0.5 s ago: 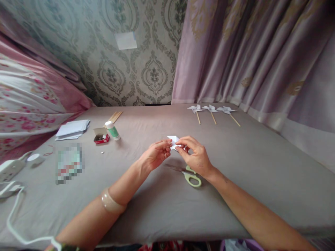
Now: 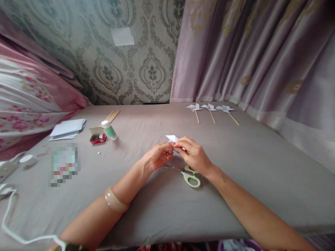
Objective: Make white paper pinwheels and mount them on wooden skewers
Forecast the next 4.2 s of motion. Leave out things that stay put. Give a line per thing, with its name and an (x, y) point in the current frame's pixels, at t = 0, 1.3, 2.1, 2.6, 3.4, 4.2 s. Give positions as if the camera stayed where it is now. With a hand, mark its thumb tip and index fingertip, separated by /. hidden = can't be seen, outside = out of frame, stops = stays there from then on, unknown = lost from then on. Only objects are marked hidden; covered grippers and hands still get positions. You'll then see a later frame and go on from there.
left hand: (174, 145)/(173, 144) (171, 138)/(176, 137) (171, 145)/(167, 147) (169, 137)/(168, 138) (174, 134)/(173, 136) (176, 136)/(177, 136)
right hand: (177, 148)/(173, 149) (186, 137)/(185, 136) (184, 138)/(184, 138) (183, 139)/(183, 140) (183, 143)/(177, 144) (185, 141)/(181, 141)

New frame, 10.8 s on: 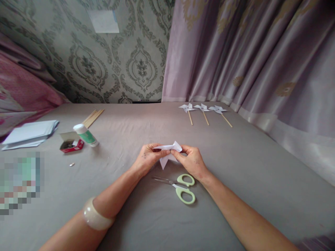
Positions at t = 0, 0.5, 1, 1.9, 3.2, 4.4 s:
white paper pinwheel: (170, 150) (170, 150) (170, 150) (170, 148) (172, 148) (178, 145)
left hand: (172, 152)/(170, 150) (172, 152)/(170, 150) (172, 152)/(170, 150) (169, 150)/(167, 148) (172, 151)/(172, 149) (67, 114)/(64, 118)
right hand: (172, 151)/(170, 151) (172, 151)/(170, 151) (171, 151)/(170, 152) (177, 148)/(176, 147) (172, 149)/(172, 151) (177, 149)/(179, 146)

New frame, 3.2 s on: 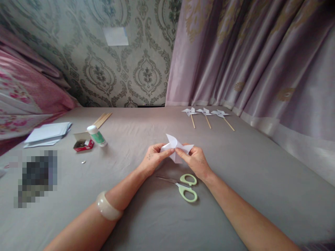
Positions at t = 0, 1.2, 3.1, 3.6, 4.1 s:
wooden skewer: hidden hidden hidden (46, 88) (120, 104)
left hand: (175, 150)/(176, 149) (82, 116)/(78, 120) unknown
right hand: (175, 149)/(175, 151) (180, 149)/(182, 147) stops

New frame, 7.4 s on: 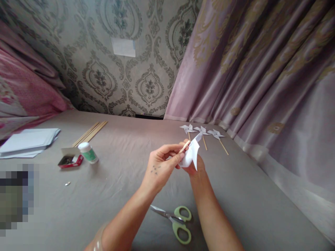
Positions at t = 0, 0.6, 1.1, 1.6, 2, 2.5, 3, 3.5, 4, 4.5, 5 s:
white paper pinwheel: (192, 150) (191, 149) (190, 149) (184, 139) (180, 140) (177, 140) (181, 140) (185, 145) (182, 140) (181, 142) (184, 139)
wooden skewer: (180, 151) (180, 151) (180, 151) hidden hidden hidden (158, 157) (164, 154) hidden hidden hidden
left hand: (187, 155)/(186, 149) (187, 156)/(186, 149) (186, 155)/(185, 150) (181, 151)/(180, 153) (178, 152)/(175, 154) (176, 153)/(174, 150) (174, 149)/(175, 144) (177, 151)/(180, 147) (179, 152)/(178, 151) (181, 154)/(179, 152) (179, 153)/(178, 149)
right hand: (189, 147)/(187, 148) (189, 146)/(188, 148) (190, 146)/(187, 149) (183, 144)/(185, 139) (180, 143)/(180, 139) (176, 142)/(177, 139) (188, 140)/(187, 132) (190, 143)/(188, 132) (182, 144)/(182, 140) (182, 145)/(181, 142) (185, 141)/(183, 138)

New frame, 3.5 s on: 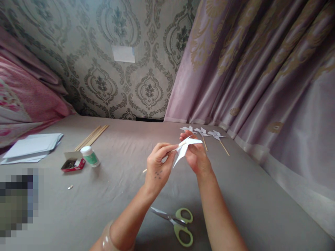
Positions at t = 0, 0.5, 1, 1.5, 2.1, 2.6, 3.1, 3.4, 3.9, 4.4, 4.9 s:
white paper pinwheel: (185, 146) (181, 142) (181, 143) (183, 140) (195, 136) (182, 132) stops
wooden skewer: (164, 155) hidden hidden hidden (180, 155) (173, 150) stops
left hand: (177, 152)/(180, 148) (179, 153)/(178, 152) (181, 155)/(179, 153) (179, 155)/(178, 151) (175, 165)/(175, 166) (170, 161)/(169, 162) (166, 160)/(167, 161) stops
right hand: (189, 144)/(188, 134) (182, 145)/(181, 142) (182, 146)/(180, 144) (184, 143)/(183, 140) (196, 137)/(197, 135) (200, 137)/(202, 131) (196, 145)/(194, 133) (182, 152)/(177, 146) (185, 153)/(179, 150) (185, 154)/(180, 151) (186, 165)/(179, 162)

